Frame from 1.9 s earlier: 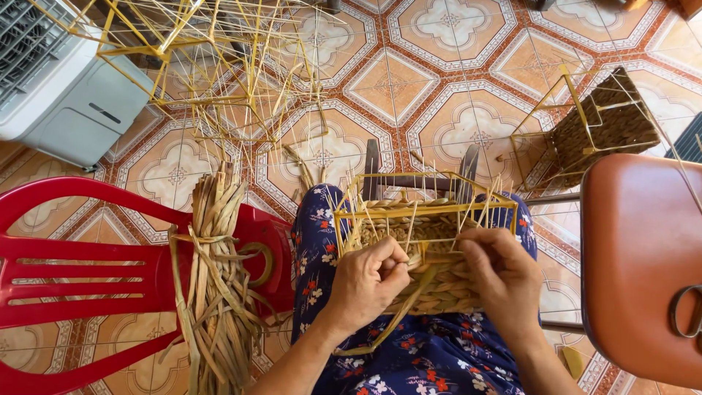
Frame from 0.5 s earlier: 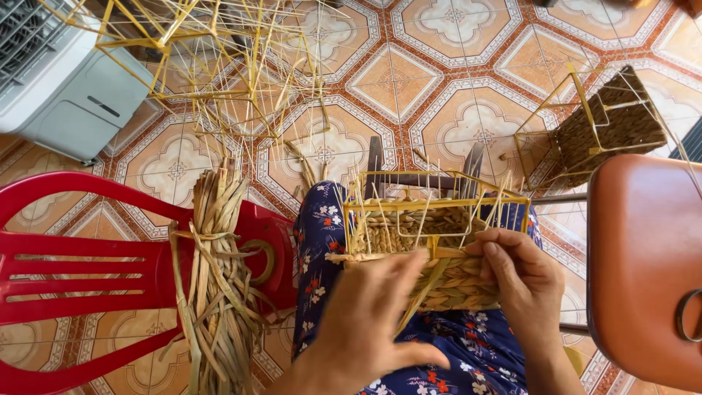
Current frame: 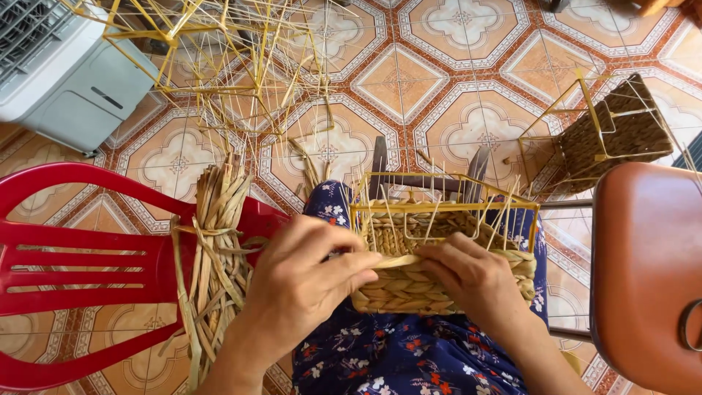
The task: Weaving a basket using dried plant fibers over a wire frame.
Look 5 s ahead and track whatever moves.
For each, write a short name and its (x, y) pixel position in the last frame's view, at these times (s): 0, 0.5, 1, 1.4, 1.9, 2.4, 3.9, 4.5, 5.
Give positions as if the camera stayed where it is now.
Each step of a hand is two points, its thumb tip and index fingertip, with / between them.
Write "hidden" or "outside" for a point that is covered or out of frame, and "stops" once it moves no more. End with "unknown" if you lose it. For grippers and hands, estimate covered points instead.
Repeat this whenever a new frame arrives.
partly woven basket on yellow wire frame: (443, 252) (440, 247) (439, 245) (437, 248) (446, 239) (444, 237) (444, 246) stops
wide dried fiber strand: hidden hidden hidden hidden (183, 260) (186, 253) (378, 308) (240, 382) (340, 366)
left hand: (377, 280)/(383, 258) (414, 248)/(416, 217) (419, 286)/(417, 273) (346, 270)/(340, 262) (180, 257)/(176, 251) (190, 261)/(191, 270) (365, 348)/(373, 291) (392, 373)/(370, 372) (388, 393)/outside
right hand: (426, 266)/(423, 249) (442, 254)/(443, 241) (422, 258)/(424, 248) (430, 251)/(429, 243) (497, 244)/(492, 247) (489, 246)/(485, 248) (444, 309)/(440, 272) unknown

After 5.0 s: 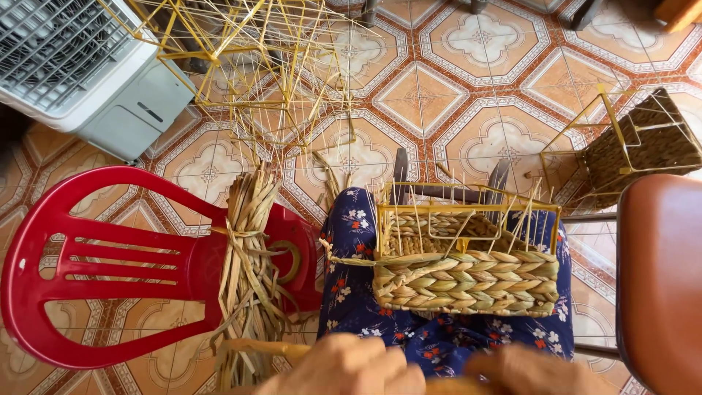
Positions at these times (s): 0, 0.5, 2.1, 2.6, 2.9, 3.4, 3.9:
metal scissors: outside outside outside (637, 320) (591, 305) (508, 279) (486, 293)
wide dried fiber strand: (362, 368) (445, 292) (410, 291) (340, 242) (345, 266) (457, 273) (434, 294)
left hand: outside (445, 302)/(438, 287) (411, 271)/(414, 253) (321, 199)/(323, 193) (340, 211)/(342, 207) (459, 282)/(447, 268) (432, 275)/(427, 261)
right hand: (536, 372)/(536, 348) (474, 304)/(472, 269) (668, 285)/(671, 273) unknown

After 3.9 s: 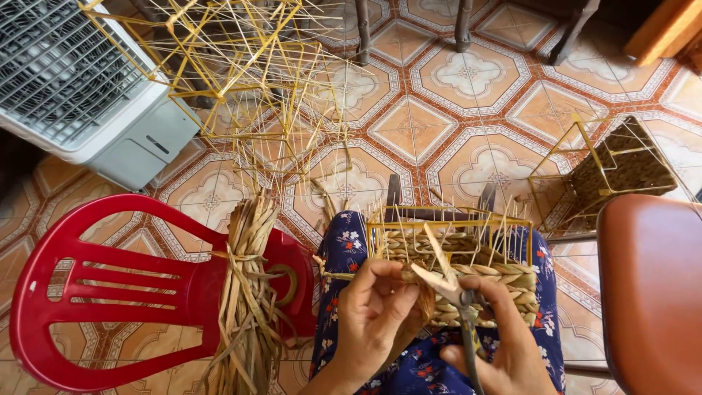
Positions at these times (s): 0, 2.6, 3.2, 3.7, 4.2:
metal scissors: (463, 305) hidden (625, 295) stops
wide dried fiber strand: (415, 307) (299, 310) (290, 348) (306, 330) (301, 343)
left hand: (412, 289)/(408, 276) (391, 276)/(402, 267) (416, 274)/(412, 267) (424, 282)/(417, 277) (396, 303)/(405, 274)

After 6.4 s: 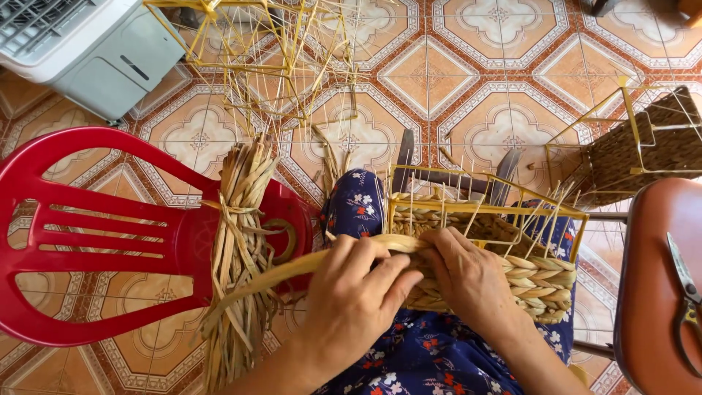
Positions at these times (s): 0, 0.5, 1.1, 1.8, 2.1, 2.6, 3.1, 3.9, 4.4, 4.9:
wide dried fiber strand: (313, 262) (322, 253) (323, 235) (299, 286) (305, 264) (294, 267) (295, 269) (358, 300) (349, 316) (349, 316)
left hand: (419, 279)/(404, 255) (407, 275)/(400, 265) (404, 234)/(413, 227) (388, 257)/(372, 241) (377, 260)/(361, 251) (374, 256)/(374, 256) (396, 267)/(391, 248) (391, 238)/(403, 224) (359, 248)/(352, 244) (232, 237)/(234, 231)
right hand: (424, 253)/(426, 243) (431, 247)/(434, 236) (436, 240)/(436, 229) (420, 245)/(424, 240) (423, 241)/(429, 235) (403, 268)/(398, 240) (408, 268)/(399, 238) (402, 244)/(406, 239) (468, 260)/(463, 238) (558, 277)/(552, 277)

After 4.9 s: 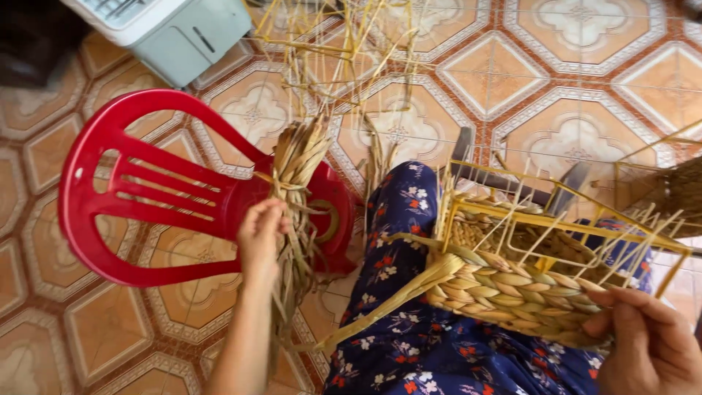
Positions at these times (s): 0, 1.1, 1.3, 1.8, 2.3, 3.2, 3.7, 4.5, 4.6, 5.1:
wide dried fiber strand: (378, 311) (378, 311) (378, 311) (378, 311) (378, 311) (396, 297) (400, 294) (423, 280) (427, 279) (429, 250)
thin dried fiber strand: hidden (264, 233) (273, 238) (281, 173) (202, 135) (438, 245) (440, 241) (431, 243) (431, 243) (434, 253)
left hand: (279, 210)/(282, 204) (214, 196)/(205, 189) (259, 188)/(256, 198) (261, 157)/(260, 157) (108, 107)/(127, 101) (435, 248)/(440, 236) (438, 241)/(435, 235) (443, 298)/(424, 260) (443, 300)/(428, 265) (434, 254)/(435, 246)
right hand: (624, 307)/(617, 306) (564, 298)/(554, 291) (560, 298)/(553, 290) (563, 299)/(554, 291) (557, 300)/(550, 287) (467, 256)/(472, 241) (466, 251)/(471, 236) (473, 267)/(468, 239) (471, 268)/(467, 239) (466, 267)/(466, 239)

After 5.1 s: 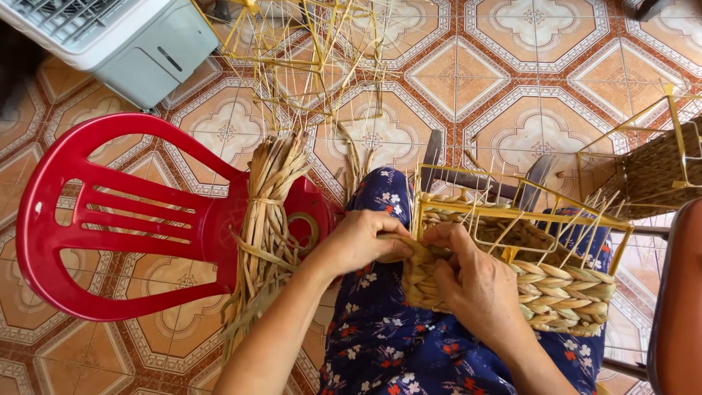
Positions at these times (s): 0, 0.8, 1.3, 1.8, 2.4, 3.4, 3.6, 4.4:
partly woven basket on yellow wire frame: (513, 261) (503, 243) (477, 225) (501, 229) (495, 226) stops
wide dried fiber strand: (408, 250) (440, 243) (448, 255) (456, 250) (478, 217) (437, 229) (422, 249) (420, 251)
thin dried fiber strand: (407, 253) (411, 272) (434, 275) (447, 283) hidden (389, 267) stops
left hand: (410, 254)/(411, 246) (384, 186)/(377, 169) (397, 206)/(378, 181) (447, 217)/(425, 176) (568, 240)/(573, 216) (534, 244)/(533, 234) (556, 251)/(548, 241) (549, 257)/(544, 250)
right hand: (440, 263)/(437, 236) (585, 247)/(603, 243) (592, 251)/(592, 241) (598, 253)/(596, 236) (584, 248)/(587, 237) (584, 249)/(585, 244) (581, 245)/(582, 246) (596, 255)/(598, 235)

